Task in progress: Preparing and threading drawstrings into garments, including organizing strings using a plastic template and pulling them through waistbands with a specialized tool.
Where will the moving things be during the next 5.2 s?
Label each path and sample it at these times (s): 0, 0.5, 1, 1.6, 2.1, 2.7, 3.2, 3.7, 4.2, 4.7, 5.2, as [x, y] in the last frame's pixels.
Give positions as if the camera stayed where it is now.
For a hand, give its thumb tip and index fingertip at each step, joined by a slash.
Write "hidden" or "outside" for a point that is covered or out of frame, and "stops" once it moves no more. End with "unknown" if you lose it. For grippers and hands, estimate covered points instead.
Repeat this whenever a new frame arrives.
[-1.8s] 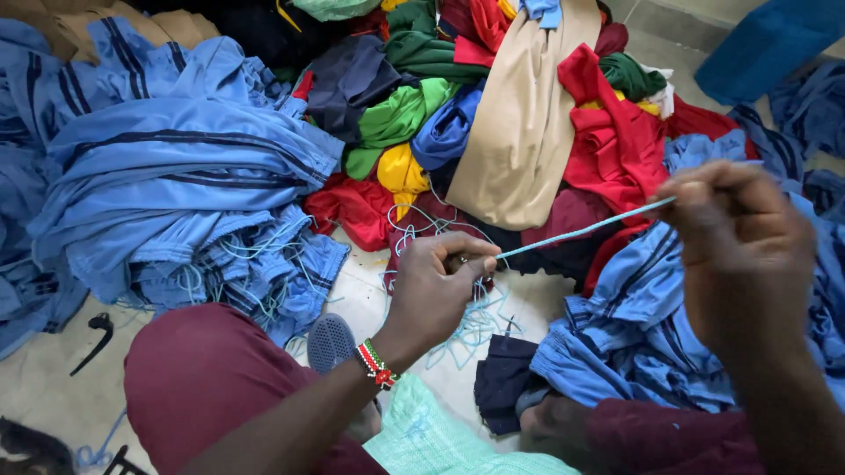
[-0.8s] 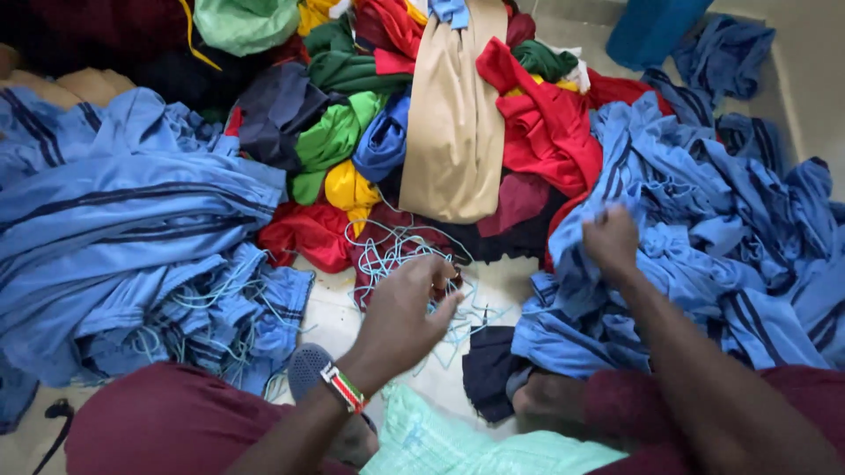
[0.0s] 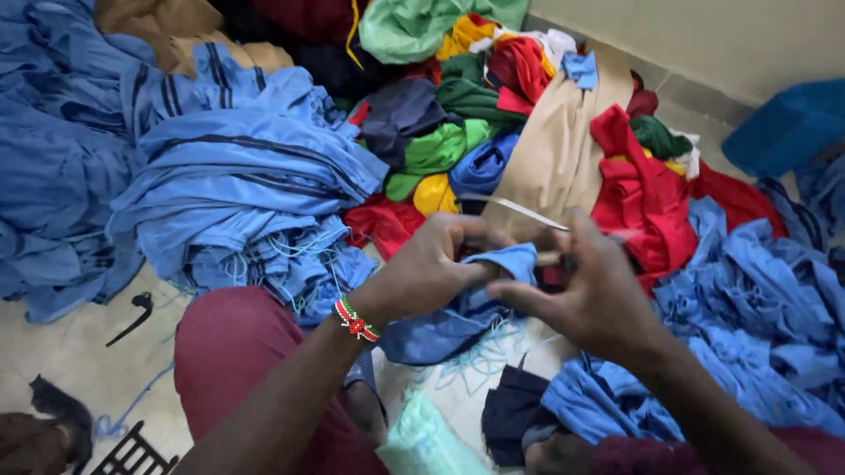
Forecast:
light blue shorts with navy stripes: [456, 314] [530, 267] [469, 319] [456, 323] [465, 321] [470, 343] [497, 319] [507, 295] [530, 304] [521, 302] [513, 308]
light blue drawstring cord: [482, 354] [451, 356] [443, 308] [432, 242] [534, 333] [448, 256] [435, 362] [436, 359] [431, 305] [414, 284] [444, 365]
thin metal threading tool: [528, 212] [612, 151] [579, 234] [499, 281] [521, 279] [532, 300] hidden hidden hidden hidden hidden
left hand: [492, 273]/[512, 251] [429, 250]/[463, 231] [471, 301]/[503, 267] [469, 312]/[501, 269] [473, 314]/[508, 263] [485, 331]/[523, 292] [486, 280]/[493, 275] [480, 274]/[494, 263] [450, 243]/[464, 227] [524, 286]/[506, 253] [510, 281]/[511, 277]
right hand: [510, 300]/[545, 239] [641, 232]/[661, 212] [624, 239]/[625, 278] [557, 278]/[550, 312] [566, 293]/[570, 303] [507, 313]/[529, 307] [503, 277]/[507, 258] [529, 253]/[534, 250] [588, 238]/[594, 243] [546, 260]/[554, 261] [534, 265]/[539, 269]

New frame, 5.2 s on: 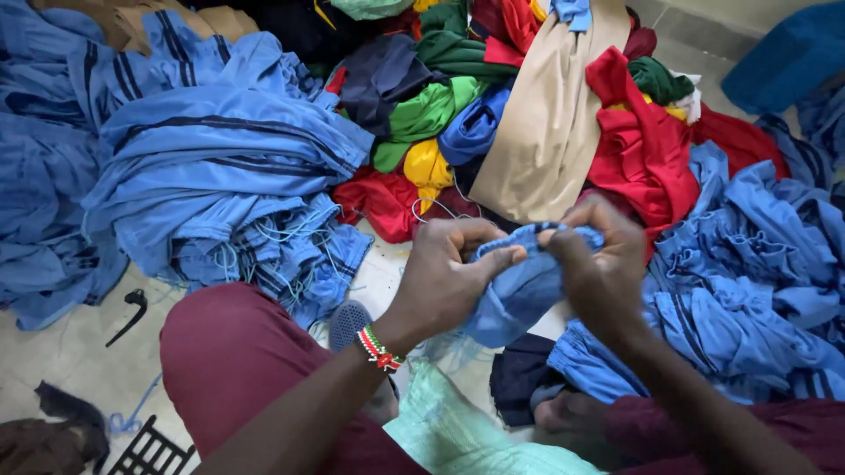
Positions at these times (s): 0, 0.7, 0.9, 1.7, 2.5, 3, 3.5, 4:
light blue shorts with navy stripes: [522, 284] [497, 264] [506, 276] [504, 304] [516, 276] [524, 298] [507, 248] [515, 286]
light blue drawstring cord: [449, 346] [434, 345] [409, 326] [419, 236] [409, 336] [426, 246] [530, 327] hidden
left hand: [516, 253]/[517, 248] [487, 232]/[489, 243] [479, 232]/[484, 226] [500, 251]/[507, 238] [499, 235]/[500, 233] [522, 256]/[509, 283] [480, 219]/[473, 243] [493, 246]/[493, 244]
right hand: [541, 234]/[546, 237] [532, 252]/[552, 204] [539, 237]/[551, 236] [485, 258]/[493, 237] [542, 206]/[557, 208] [585, 201]/[524, 236] [595, 228]/[602, 206] [542, 226]/[556, 235]

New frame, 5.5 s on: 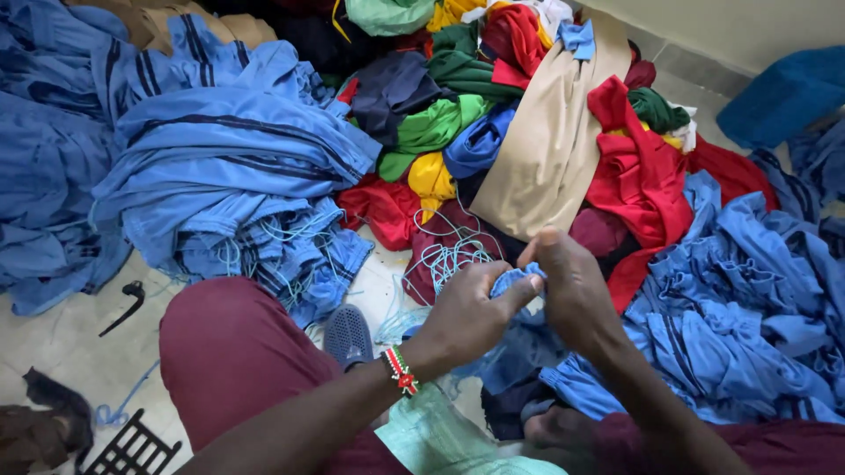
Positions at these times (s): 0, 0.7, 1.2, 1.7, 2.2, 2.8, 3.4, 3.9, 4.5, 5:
light blue shorts with navy stripes: [518, 330] [536, 304] [509, 303] [508, 286] [501, 304] [502, 307] [507, 306] [474, 308] [473, 332] [531, 298]
light blue drawstring cord: [442, 264] [447, 257] [490, 316] [402, 342] [420, 353] [412, 273] [398, 302] [394, 302] [408, 276] [425, 273]
thin metal threading tool: hidden hidden hidden hidden hidden hidden hidden hidden [511, 261] [571, 244]
left hand: [530, 285]/[520, 306] [524, 268]/[507, 309] [510, 266]/[511, 264] [457, 253]/[483, 212] [486, 265]/[495, 245] [493, 268]/[496, 251] [497, 241]/[502, 221] [472, 245]/[482, 222] [516, 247]/[512, 271] [519, 283]/[528, 279]
right hand: [554, 228]/[520, 265] [570, 269]/[591, 264] [531, 279]/[540, 263] [547, 237]/[555, 238] [500, 262]/[511, 243] [485, 272]/[495, 243] [529, 236]/[527, 248] [497, 233]/[489, 244] [521, 239]/[498, 248] [611, 219]/[590, 225]

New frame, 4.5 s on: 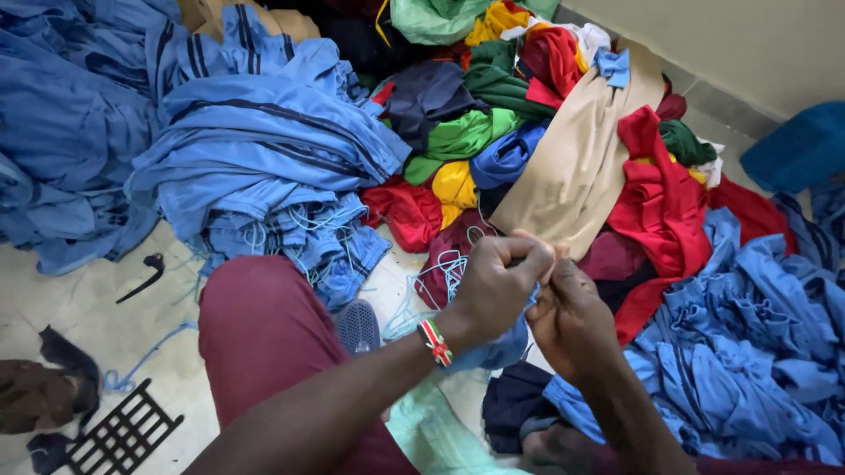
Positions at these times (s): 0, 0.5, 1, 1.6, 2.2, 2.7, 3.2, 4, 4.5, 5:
light blue shorts with navy stripes: [502, 340] [565, 314] [547, 358] [474, 304] [527, 310] [539, 315] [519, 308] [521, 357] [503, 311] [498, 305]
light blue drawstring cord: [442, 277] [458, 276] [618, 281] [500, 292] [494, 264] [522, 272] [454, 322] [478, 303] [457, 314] [443, 318]
thin metal threading tool: [548, 274] [607, 265] [653, 257] hidden hidden hidden hidden hidden hidden hidden
left hand: [557, 260]/[551, 284] [556, 297]/[565, 294] [565, 320]/[533, 335] [485, 249]/[478, 275] [524, 266]/[525, 259] [524, 277]/[516, 273] [486, 243]/[482, 247] [452, 231]/[455, 239] [478, 272]/[476, 284] [440, 290]/[442, 297]
right hand: [559, 253]/[535, 260] [653, 245]/[630, 248] [671, 238]/[661, 250] outside/[831, 234] [576, 289]/[602, 274] [596, 279]/[616, 267] [573, 300]/[601, 299] [570, 467]/[575, 466] [563, 303]/[573, 299] [532, 283]/[543, 283]

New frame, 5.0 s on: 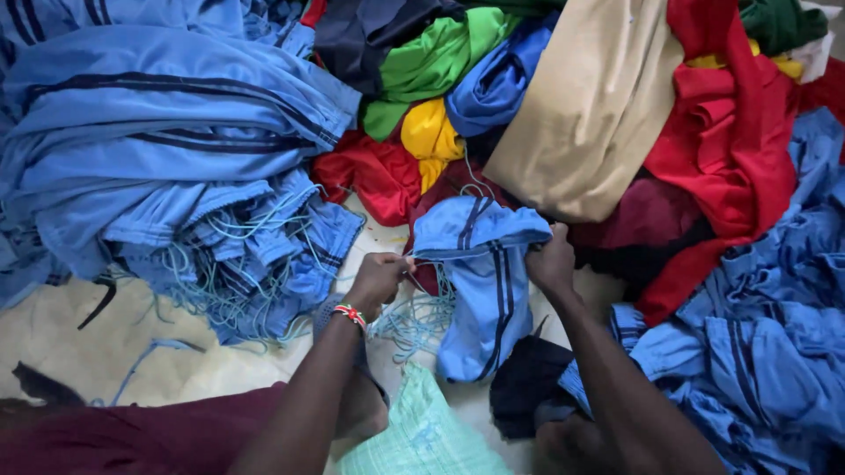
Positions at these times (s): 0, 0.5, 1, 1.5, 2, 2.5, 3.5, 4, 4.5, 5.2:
light blue shorts with navy stripes: [482, 277] [481, 273] [471, 300] [471, 300] [481, 337] [471, 319] [482, 311] [481, 316] [472, 367] [472, 367]
light blue drawstring cord: [416, 297] [411, 288] [386, 291] [588, 352] [593, 355] [564, 374] [567, 357] [575, 370] [378, 357] [378, 357]
metal scissors with black handles: hidden hidden [572, 243] [691, 304] [657, 319] [580, 348] [605, 342] [625, 336] [533, 321] [523, 321]
left hand: [410, 262]/[414, 270] [406, 272]/[412, 280] [367, 285]/[380, 284] [382, 314]/[384, 317] [448, 347]/[459, 327] [563, 347]/[575, 327] [529, 349]/[505, 325] [532, 359]/[512, 342] [526, 293]/[520, 320] [512, 294]/[519, 316]
right hand: [529, 240]/[545, 236] [514, 241]/[515, 250] [583, 246]/[583, 235] [698, 370]/[774, 297] [660, 383]/[740, 309] [585, 396]/[631, 339] [613, 389]/[661, 351] [651, 406]/[709, 346] [570, 397]/[599, 334] [547, 362]/[567, 345]

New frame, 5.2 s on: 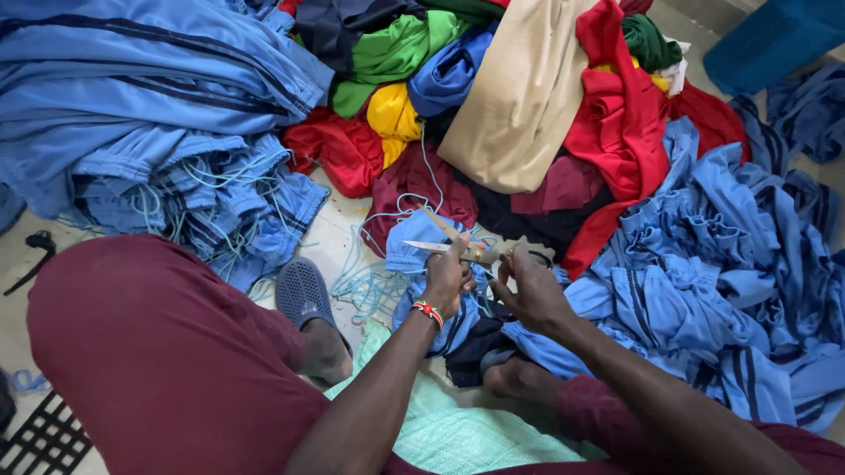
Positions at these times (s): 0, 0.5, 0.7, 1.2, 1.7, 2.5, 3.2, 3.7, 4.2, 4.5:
light blue drawstring cord: [370, 270] [370, 270] [370, 270] [370, 270] [370, 270] [370, 270] [370, 270] [370, 270] [357, 284] [343, 289]
thin metal threading tool: hidden hidden [517, 285] hidden hidden hidden hidden [473, 285] [483, 284] hidden
metal scissors with black handles: [475, 253] [462, 248] [450, 244] [461, 247] [446, 237] [453, 243] [421, 254] [413, 249] [437, 248] [404, 282]
left hand: [466, 229]/[472, 248] [437, 230]/[460, 238] [427, 228]/[450, 235] [444, 227]/[465, 237] [425, 220]/[447, 229] [440, 234]/[431, 242] [382, 219]/[414, 248] [441, 266]/[428, 245] [320, 267]/[315, 260] [292, 279]/[295, 290]
right hand: [494, 286]/[509, 270] [510, 295]/[517, 279] [506, 300]/[519, 292] [512, 290]/[508, 271] [523, 325]/[518, 298] [500, 304]/[502, 261] [466, 270]/[485, 258] [427, 310]/[460, 283] [443, 307]/[482, 279] [413, 327]/[451, 322]

